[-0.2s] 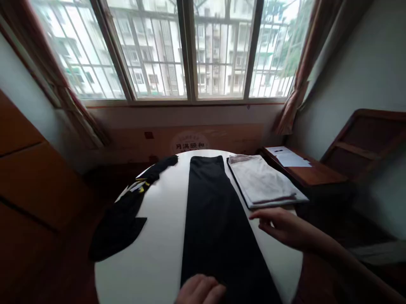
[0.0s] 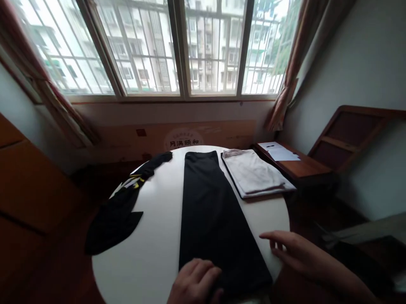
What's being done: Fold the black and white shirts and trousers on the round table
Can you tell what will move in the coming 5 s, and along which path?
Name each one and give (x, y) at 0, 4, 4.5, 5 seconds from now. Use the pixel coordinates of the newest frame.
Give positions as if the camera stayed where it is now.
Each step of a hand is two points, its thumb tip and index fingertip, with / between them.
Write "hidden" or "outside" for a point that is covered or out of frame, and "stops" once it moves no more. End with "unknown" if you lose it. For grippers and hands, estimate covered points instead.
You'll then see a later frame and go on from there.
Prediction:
black trousers: (214, 220) outside (200, 234) (200, 233)
right hand: (272, 248)/(257, 238) outside/(262, 291) (217, 180)/(217, 182) (216, 183)/(216, 172)

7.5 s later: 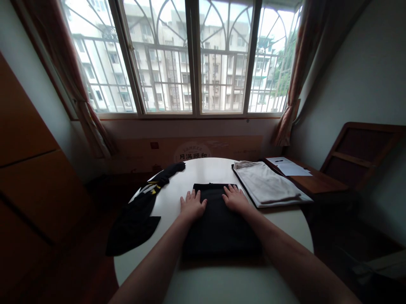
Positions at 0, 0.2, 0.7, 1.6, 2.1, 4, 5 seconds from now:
black trousers: (219, 221) (219, 221) (219, 221) (219, 221) (219, 221) (219, 221) (211, 189)
left hand: (206, 199)/(198, 191) (205, 199)/(198, 189) (213, 203)/(208, 194) (213, 203)/(209, 194) (205, 198)/(200, 191) unknown

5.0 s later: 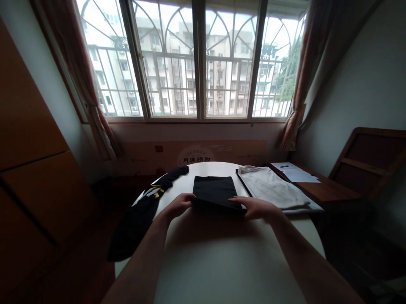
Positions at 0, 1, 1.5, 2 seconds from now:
black trousers: (216, 194) (215, 189) (232, 170) (276, 154)
left hand: (196, 204)/(197, 204) (198, 196)/(199, 193) (212, 159)/(211, 161) (248, 128)/(249, 129)
right hand: (247, 219)/(229, 201) (240, 193)/(232, 189) (261, 155)/(257, 153) (292, 120)/(289, 118)

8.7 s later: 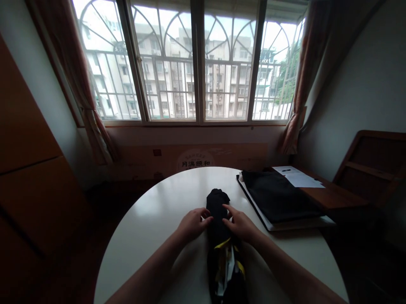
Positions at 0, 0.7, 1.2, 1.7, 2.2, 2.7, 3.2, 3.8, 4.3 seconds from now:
black printed T-shirt: (223, 249) (212, 241) (212, 247) (216, 247) (214, 247) (218, 230) (212, 245) (214, 259) (224, 273)
left hand: (212, 219)/(212, 217) (205, 204)/(210, 208) (220, 214)/(223, 216) (221, 217)/(221, 212) (222, 215)/(220, 206) (194, 198)/(194, 196) (181, 192)/(180, 193) (215, 208)/(221, 202) (207, 223)/(218, 206)
right hand: (224, 220)/(222, 206) (226, 209)/(226, 207) (224, 211)/(224, 201) (218, 217)/(223, 199) (219, 222)/(215, 202) (238, 202)/(238, 191) (255, 202)/(250, 187) (232, 202)/(221, 202) (234, 267)/(232, 265)

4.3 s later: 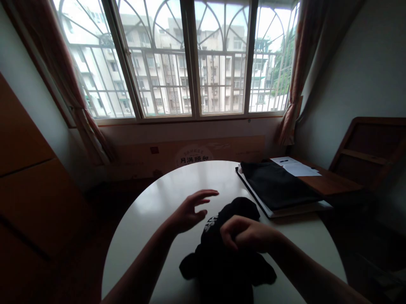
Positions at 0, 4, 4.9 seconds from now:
black printed T-shirt: (227, 258) (203, 210) (200, 220)
right hand: (237, 252)/(235, 250) (235, 133)/(238, 133) (204, 181)/(206, 176)

